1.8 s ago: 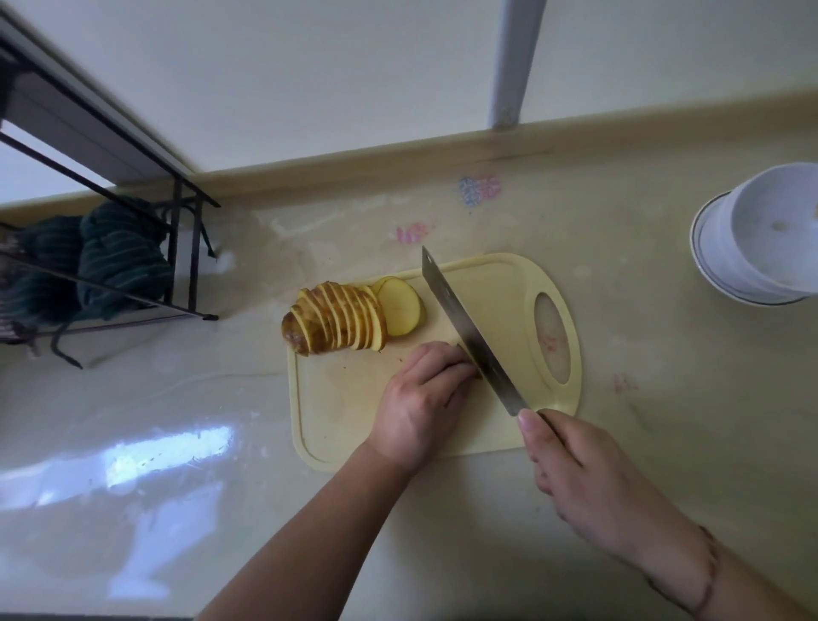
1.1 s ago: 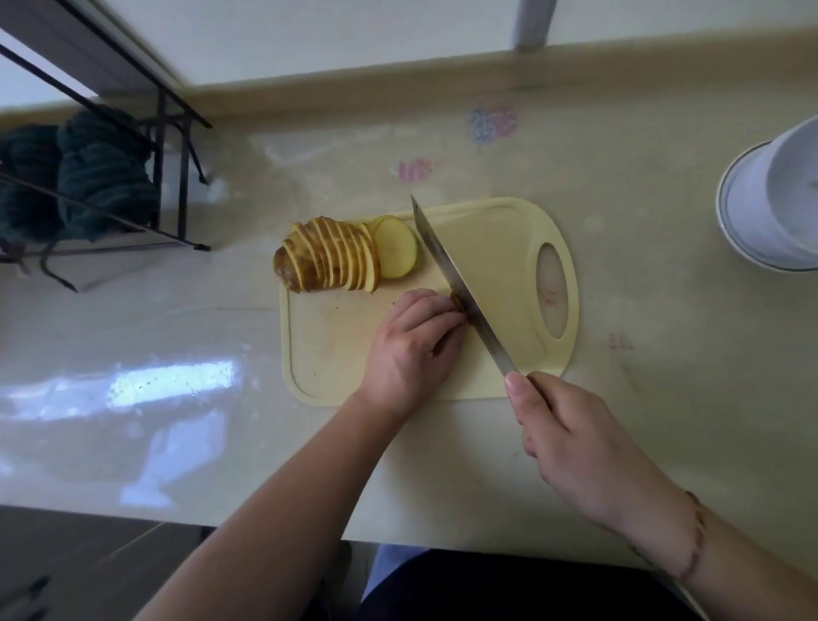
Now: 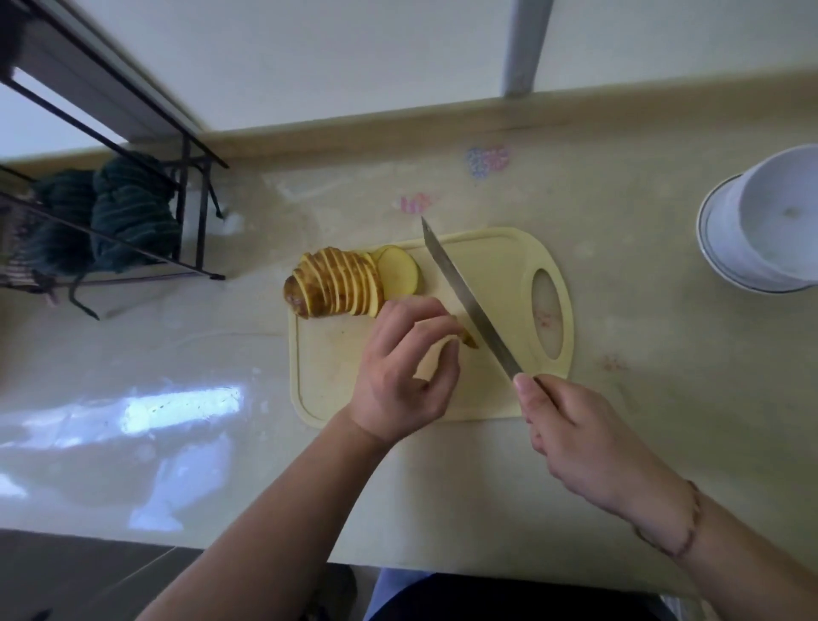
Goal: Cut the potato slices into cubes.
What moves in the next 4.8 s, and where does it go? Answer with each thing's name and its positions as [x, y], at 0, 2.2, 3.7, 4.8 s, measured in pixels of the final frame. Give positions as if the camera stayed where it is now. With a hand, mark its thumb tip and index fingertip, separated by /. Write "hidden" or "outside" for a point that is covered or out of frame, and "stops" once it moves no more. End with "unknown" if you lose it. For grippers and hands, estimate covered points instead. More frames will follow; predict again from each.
kitchen cleaver: [487, 330] hidden [561, 332] [539, 344]
small potato end slices: [465, 337] hidden [470, 327] [488, 328]

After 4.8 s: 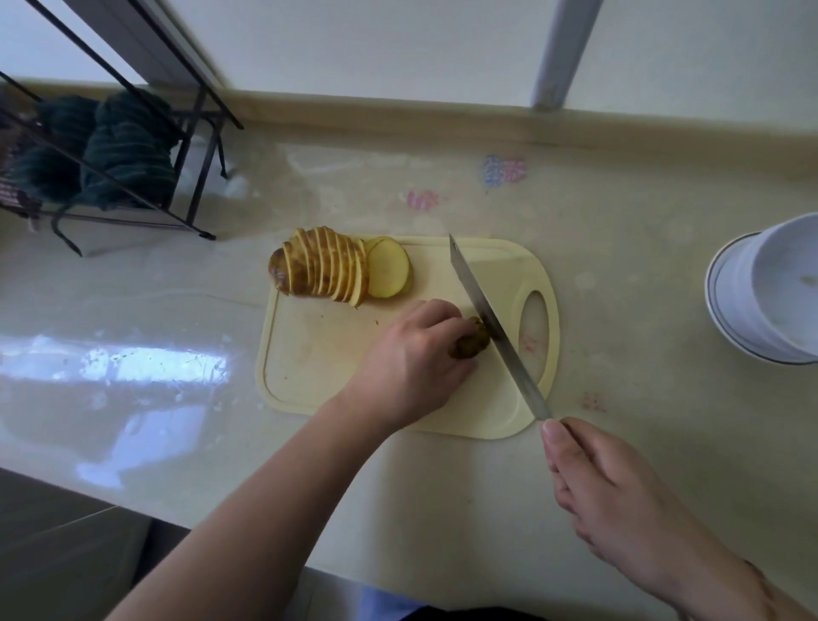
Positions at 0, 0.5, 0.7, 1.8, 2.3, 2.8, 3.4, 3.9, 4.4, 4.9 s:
kitchen cleaver: [514, 366] [517, 383] [517, 383] [515, 402] [491, 349] [495, 381] [479, 354] [478, 396] [480, 391] [482, 360]
small potato end slices: [469, 341] [475, 334] [477, 335] [472, 337] [468, 336] [463, 338] [463, 335] [455, 338] [458, 335] [467, 320]
left hand: [466, 358]/[466, 326] [466, 340]/[472, 335] [468, 340]/[472, 334] [459, 345]/[463, 338] [460, 344]/[461, 339] [449, 347]/[451, 344] [450, 350]/[453, 344] [439, 356]/[437, 351] [447, 356]/[446, 347] [449, 350]/[452, 342]
right hand: [546, 416]/[561, 467] [565, 447]/[563, 498] [559, 454]/[547, 487] [559, 477]/[550, 510] [524, 392]/[542, 446] [532, 439]/[537, 483] [508, 395]/[523, 449] [513, 458]/[523, 500] [515, 458]/[527, 506] [520, 405]/[541, 454]

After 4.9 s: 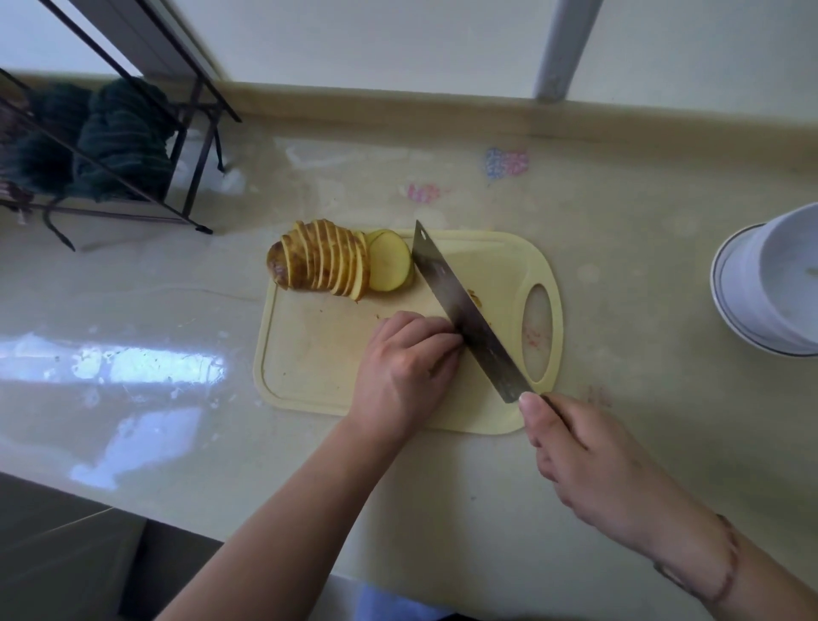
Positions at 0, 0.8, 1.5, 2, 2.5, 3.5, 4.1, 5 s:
kitchen cleaver: [487, 351] [510, 297] [509, 313] [527, 327] [577, 317] [539, 339] [542, 337] [556, 399]
small potato end slices: [469, 315] [491, 263] [484, 254] stops
small stack of round potato slices: [389, 261] [389, 261] [389, 261] [395, 262] [401, 263] [415, 249] [413, 256] [385, 246]
left hand: [452, 344]/[455, 335] [406, 294]/[431, 287] [566, 340]/[523, 308] [397, 199]/[393, 179] [407, 289]/[413, 236] [415, 263]/[417, 249] [420, 265]/[429, 267] [390, 370]/[389, 365]
right hand: [528, 396]/[548, 446] [550, 355]/[578, 386] [542, 380]/[574, 378] [576, 390]/[607, 408] [640, 397]/[622, 425] [579, 419]/[593, 446] [591, 413]/[589, 446] [641, 456]/[631, 496]

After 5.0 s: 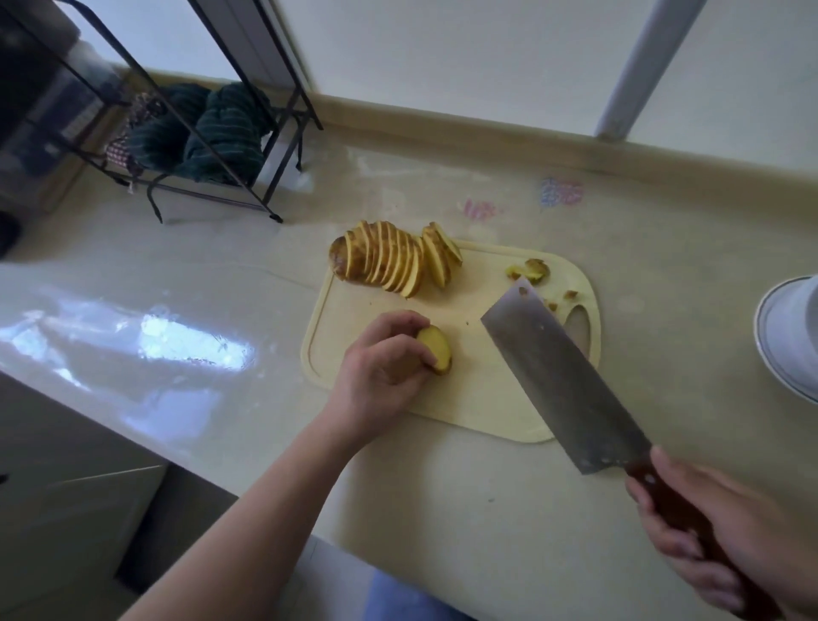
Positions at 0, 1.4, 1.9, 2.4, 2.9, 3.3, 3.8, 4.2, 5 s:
kitchen cleaver: [591, 410] [545, 433] [528, 401] [523, 403] [531, 410] [530, 430] [519, 415] [529, 412] [527, 406]
yellow potato slice: [432, 348] [471, 360] [468, 361] [470, 360] [469, 359] [473, 359] [470, 356] [472, 361] [468, 364]
left hand: [427, 368]/[428, 363] [477, 375]/[480, 364] [478, 376]/[482, 365] [479, 375]/[482, 366] [476, 376]/[480, 367] [471, 375]/[474, 366] [473, 376]/[477, 369] [471, 374]/[470, 370] [467, 373]/[470, 369]
right hand: [672, 465]/[655, 517] [588, 513]/[590, 546] [577, 462]/[570, 496] [565, 468]/[573, 512] [591, 480]/[596, 515] [597, 525]/[574, 524] [570, 480]/[566, 512] [577, 483]/[579, 518] [576, 468]/[567, 501]

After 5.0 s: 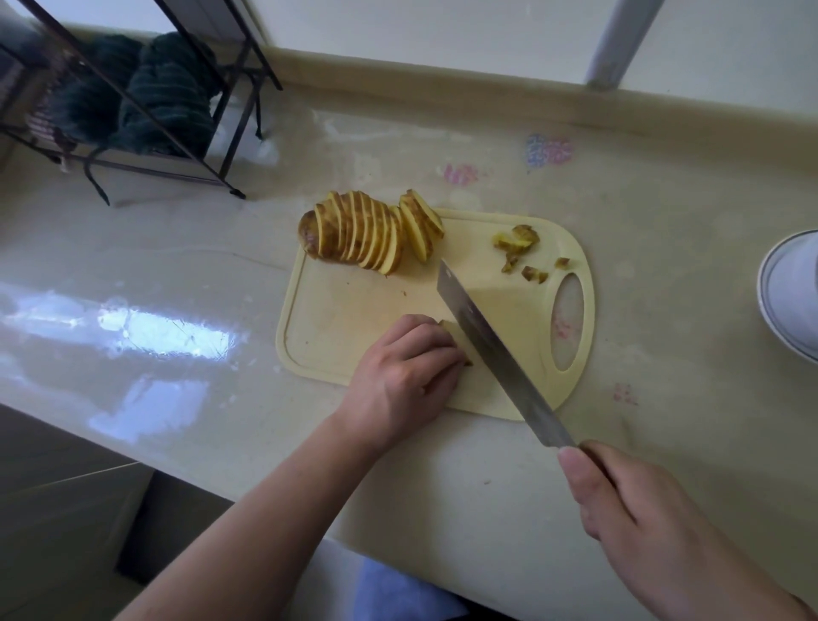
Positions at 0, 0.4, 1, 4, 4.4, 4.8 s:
kitchen cleaver: [520, 388] [506, 408] [492, 386] hidden hidden hidden
right hand: [576, 454]/[565, 485] [579, 490]/[555, 507] [541, 436]/[555, 492] unknown

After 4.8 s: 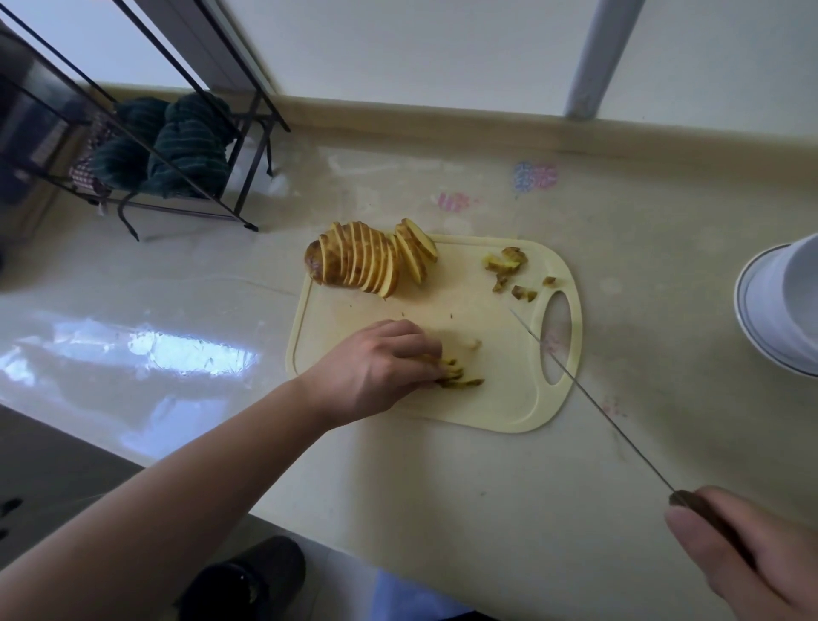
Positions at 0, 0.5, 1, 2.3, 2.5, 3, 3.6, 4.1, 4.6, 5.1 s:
kitchen cleaver: hidden [595, 424] [579, 420] [524, 393] [519, 404] [525, 417] [522, 385] [518, 421] [521, 373] [509, 399]
yellow potato slice: hidden [456, 368] [443, 368] [476, 358] [476, 361] [485, 357] [475, 365] [483, 351] [470, 371] [481, 352]

